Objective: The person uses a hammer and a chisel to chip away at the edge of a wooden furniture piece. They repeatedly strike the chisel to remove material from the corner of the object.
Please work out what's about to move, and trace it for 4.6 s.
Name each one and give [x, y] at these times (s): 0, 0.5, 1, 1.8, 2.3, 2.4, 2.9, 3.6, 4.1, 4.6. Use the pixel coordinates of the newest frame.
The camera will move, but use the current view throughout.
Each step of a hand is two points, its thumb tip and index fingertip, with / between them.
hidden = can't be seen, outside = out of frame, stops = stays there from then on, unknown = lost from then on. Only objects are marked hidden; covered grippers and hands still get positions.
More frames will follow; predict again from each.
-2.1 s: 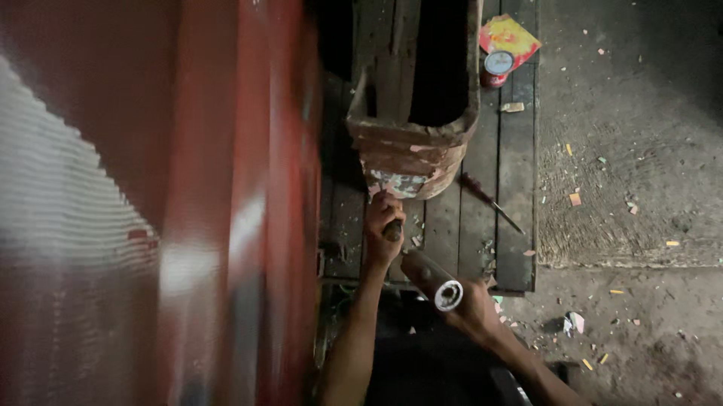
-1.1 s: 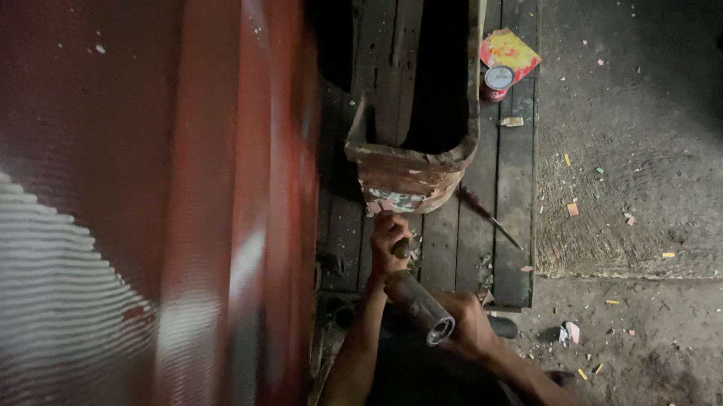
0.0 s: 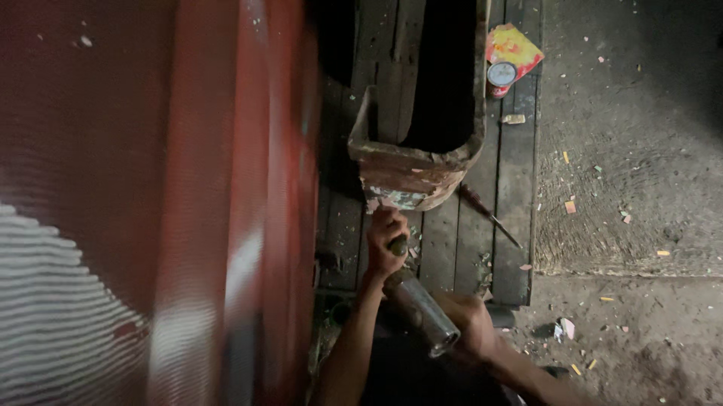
hammer with cylindrical metal head: [423, 314] [428, 306] [434, 300] [426, 255] [441, 293] [441, 294] [442, 300] [440, 297] [367, 292] [378, 260]
chisel with dark handle: [395, 239] [398, 240] [401, 239] [381, 234] [374, 242] [371, 242] [361, 227] stops
left hand: [408, 230]/[402, 233] [412, 230]/[405, 236] [414, 231]/[408, 233] [390, 210]/[385, 218] [387, 231]/[384, 237] [390, 233]/[381, 239] [379, 226]/[360, 219] [378, 221]/[364, 216] [377, 219]/[368, 206] [385, 236]/[382, 229]
right hand: [427, 337]/[432, 318] [432, 325]/[433, 306] [439, 322]/[443, 310] [448, 284]/[450, 273] [443, 305]/[453, 307] [441, 306]/[452, 309] [440, 312]/[443, 307] [438, 314]/[441, 301] [391, 341]/[388, 310] [383, 295]/[388, 258]

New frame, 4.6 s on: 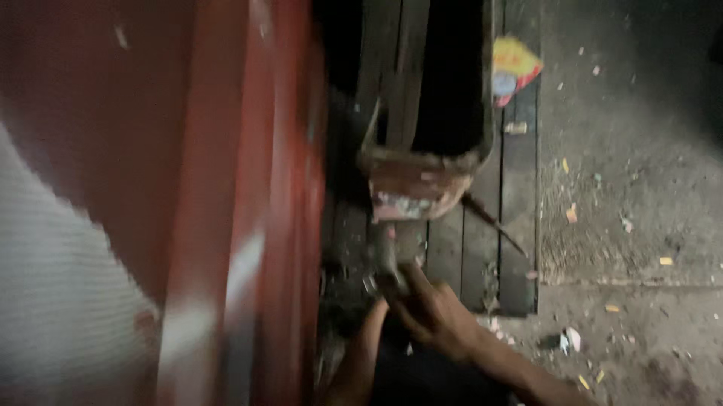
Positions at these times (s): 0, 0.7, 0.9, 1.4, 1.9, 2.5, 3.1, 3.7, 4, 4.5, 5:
hammer with cylindrical metal head: [387, 264] [393, 289] [391, 291] [376, 287] [368, 294] [375, 283] [339, 359] [428, 280] [421, 281] [405, 363] [429, 296]
chisel with dark handle: [374, 233] [380, 240] [383, 241] [382, 234] [379, 234] [365, 224] [375, 227] [378, 241] [373, 236] [388, 244] [382, 247]
left hand: [392, 242]/[390, 234] [388, 235]/[382, 228] [398, 241]/[388, 226] [398, 237]/[380, 220] [395, 236]/[379, 223] [373, 216]/[367, 208] [381, 214]/[376, 211] [389, 234]/[381, 231] [389, 231]/[376, 228] [396, 241]/[393, 232] [390, 241]/[386, 235]
right hand: [393, 298]/[397, 262] [411, 325]/[407, 301] [410, 329]/[408, 303] [394, 324]/[399, 300] [388, 322]/[386, 295] [394, 318]/[397, 291] [381, 371]/[375, 344] [440, 312]/[443, 284] [437, 318]/[437, 294] [422, 348]/[419, 339] [442, 321]/[438, 303]

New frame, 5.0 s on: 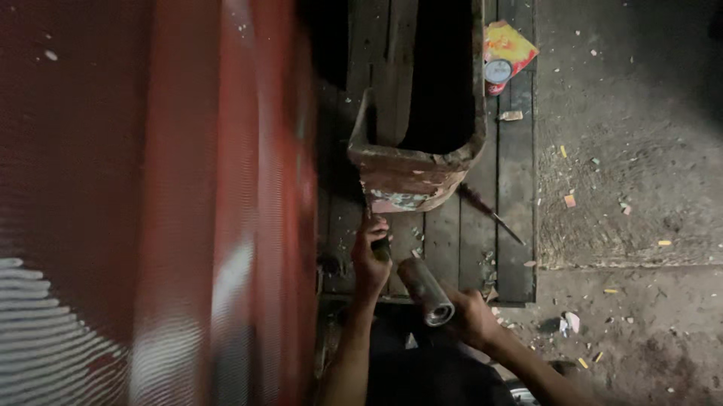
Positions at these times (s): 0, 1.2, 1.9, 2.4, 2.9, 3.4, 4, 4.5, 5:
hammer with cylindrical metal head: [426, 291] [443, 267] [452, 270] [452, 271] [412, 285] [417, 301] [432, 342] [432, 281] [460, 261]
chisel with dark handle: [378, 242] [371, 232] [373, 228] [384, 233] [395, 240] [400, 243] [391, 240] [388, 241] [385, 245]
left hand: [386, 236]/[382, 230] [383, 224]/[373, 221] [395, 221]/[381, 219] [398, 224]/[392, 222] [408, 237]/[402, 232] [414, 250]/[408, 233] [398, 236]/[400, 231] [398, 239]/[396, 231] [410, 248]/[383, 231]
right hand: [439, 316]/[435, 297] [448, 294]/[452, 287] [460, 301]/[464, 294] [460, 302]/[463, 293] [436, 311]/[422, 283] [437, 321]/[424, 297] [438, 328]/[442, 322] [449, 307]/[443, 286] [466, 300]/[476, 272]

